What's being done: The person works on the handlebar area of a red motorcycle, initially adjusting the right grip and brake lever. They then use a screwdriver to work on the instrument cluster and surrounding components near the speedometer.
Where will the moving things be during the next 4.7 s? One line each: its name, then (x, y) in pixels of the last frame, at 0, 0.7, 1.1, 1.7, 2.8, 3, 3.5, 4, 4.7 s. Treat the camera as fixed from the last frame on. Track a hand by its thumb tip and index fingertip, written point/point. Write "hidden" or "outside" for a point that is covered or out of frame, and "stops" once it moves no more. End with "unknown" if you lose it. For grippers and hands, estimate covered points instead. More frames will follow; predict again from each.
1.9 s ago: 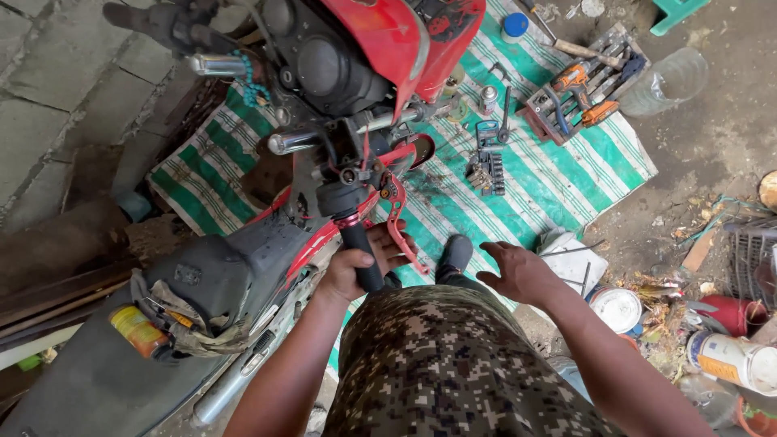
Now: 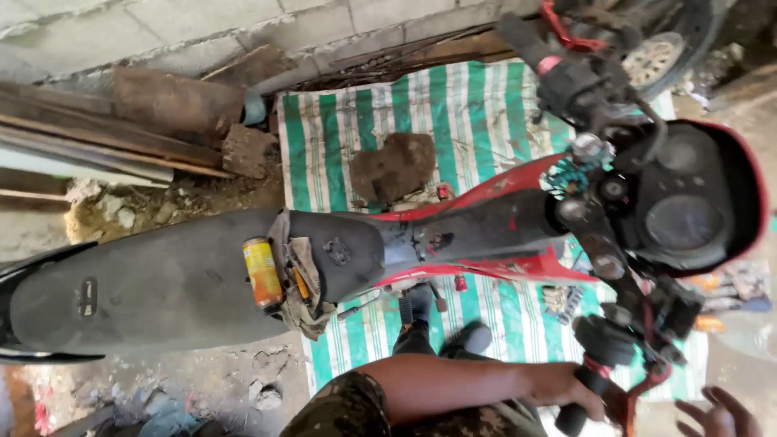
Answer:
red brake lever: (641, 388) (601, 374) (603, 378) (603, 375) (618, 383) (593, 373) (588, 367) (631, 383) (601, 376)
motorcycle handlebar with black grip: (603, 342) (587, 326) (586, 328) (587, 325) (580, 328) (567, 321) (573, 322) (588, 328) (581, 324)
left hand: (603, 415)/(610, 410) (595, 394)/(599, 385) (595, 399)/(607, 379) (594, 398)/(606, 378) (585, 412)/(611, 367) (570, 400)/(589, 358) (571, 395)/(594, 350) (587, 408)/(616, 356) (588, 396)/(604, 364)

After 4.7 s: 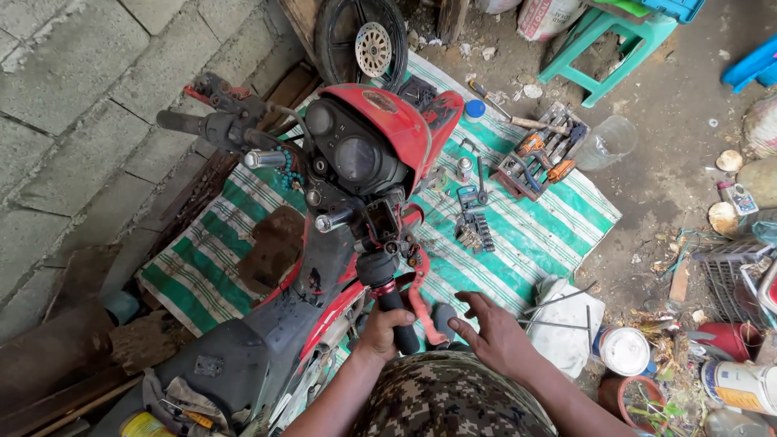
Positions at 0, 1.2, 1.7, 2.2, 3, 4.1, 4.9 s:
yellow-handled screwdriver-like pick: (197, 418) (197, 418) (197, 418) (197, 418) (182, 417) (447, 284) (417, 243)
red brake lever: (416, 291) (422, 282) (426, 279) (417, 283) (438, 273) (432, 288) (434, 285)
motorcycle handlebar with black grip: (376, 269) (365, 269) (373, 266) (374, 268) (358, 280) (358, 280) (366, 265)
left hand: (413, 314)/(418, 281) (411, 317)/(413, 278) (418, 314)/(420, 271) (416, 316)/(415, 276) (225, 404)/(219, 397) (423, 308)/(425, 284) (425, 322)/(421, 306)
right hand: (450, 320)/(456, 294) (424, 348)/(430, 295) (417, 342)/(435, 291) (414, 345)/(426, 297) (433, 301)/(445, 298) (443, 309)/(447, 279) (448, 267)/(443, 243)

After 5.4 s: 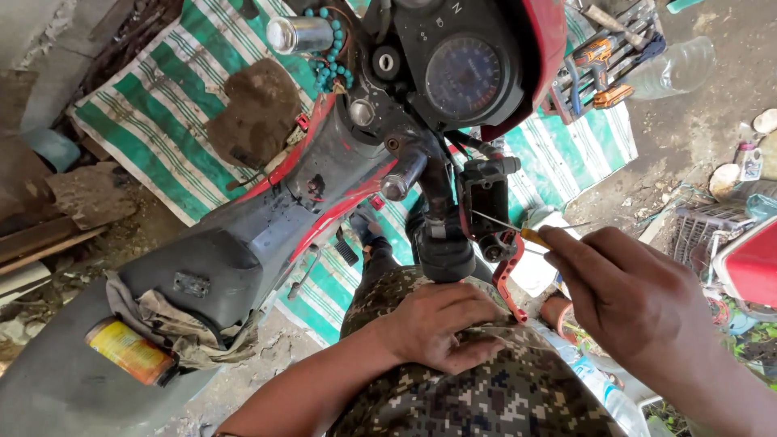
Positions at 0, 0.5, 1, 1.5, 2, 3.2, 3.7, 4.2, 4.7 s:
yellow-handled screwdriver-like pick: (528, 234) (550, 253) (572, 277) (614, 289) (688, 320) (688, 284) (678, 331) (658, 330) (710, 380)
motorcycle handlebar with black grip: (444, 255) (450, 248) (456, 261) (465, 265) (456, 261) stops
left hand: (500, 341)/(499, 320) (486, 312)/(484, 301) (421, 226)/(408, 207) (443, 140)/(451, 126) (442, 129)/(455, 115) stops
right hand: (556, 265)/(545, 231) (555, 263)/(545, 232) (552, 268)/(545, 240) (550, 262)/(545, 244) (555, 237)/(538, 219) (547, 238)/(540, 215) (546, 227)/(542, 211) (549, 228)/(546, 211) (565, 232)/(543, 217)

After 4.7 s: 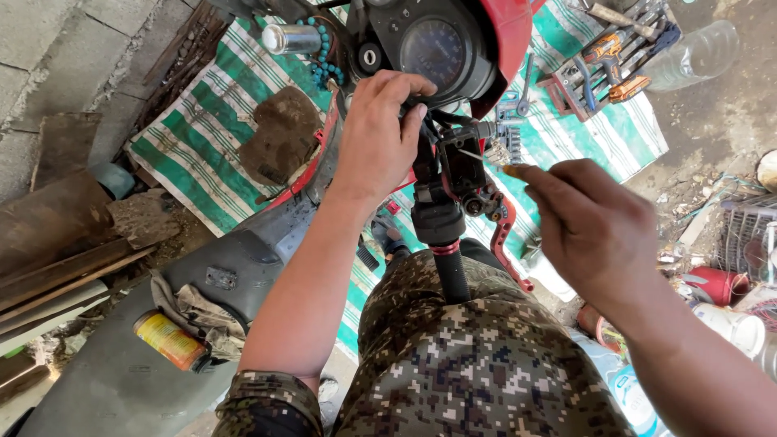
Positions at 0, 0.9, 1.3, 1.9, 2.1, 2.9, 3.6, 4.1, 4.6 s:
yellow-handled screwdriver-like pick: (509, 170) (502, 172) (494, 177) (496, 188) (495, 187) (492, 189) (491, 194) (482, 201) (482, 203)
motorcycle handlebar with black grip: (438, 222) (438, 226) (438, 227) (446, 223) (448, 224) (452, 222) (459, 219) stops
right hand: (531, 182)/(509, 170) (530, 179)/(509, 172) (505, 192)/(502, 177) (505, 212)/(505, 184) (507, 210)/(504, 179) (503, 215)/(504, 186) (497, 224)/(505, 191) (491, 237)/(498, 197) (493, 239)/(497, 200)

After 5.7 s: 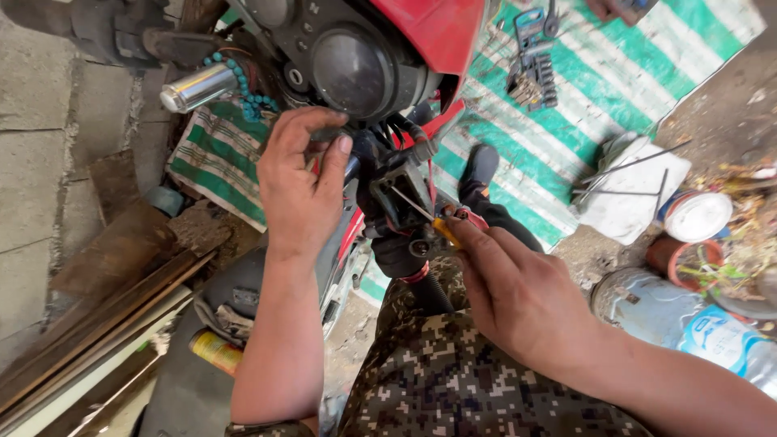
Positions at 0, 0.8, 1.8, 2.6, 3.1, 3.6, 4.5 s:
yellow-handled screwdriver-like pick: (441, 226) (505, 183) (563, 161) (617, 147) (609, 148) (578, 164) (446, 222)
motorcycle handlebar with black grip: (401, 255) (393, 252) (399, 249) (398, 251) (394, 252) (391, 255) (376, 259)
left hand: (342, 137)/(342, 123) (360, 127)/(354, 110) (356, 129)/(364, 116) (363, 129)/(363, 117) (357, 130)/(360, 121) (353, 127)/(356, 123) (356, 140)/(343, 123)
right hand: (461, 261)/(454, 215) (530, 194)/(512, 179) (585, 183)/(572, 153) (638, 172)/(622, 139) (627, 171)/(618, 136) (591, 194)/(585, 152) (468, 242)/(455, 231)

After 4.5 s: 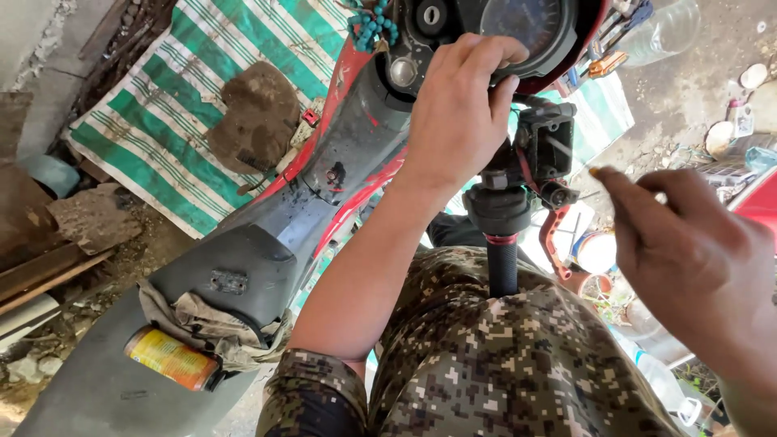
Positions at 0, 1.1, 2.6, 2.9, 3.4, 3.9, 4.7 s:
yellow-handled screwdriver-like pick: (594, 171) (590, 153) (620, 154) (629, 147) (658, 153) (630, 147) (642, 136)
right hand: (617, 190)/(607, 178) (640, 176)/(602, 150) (652, 176)/(633, 149) (650, 159)/(637, 144) (686, 173)/(666, 152) (687, 146)/(639, 138) (698, 140)/(651, 132)

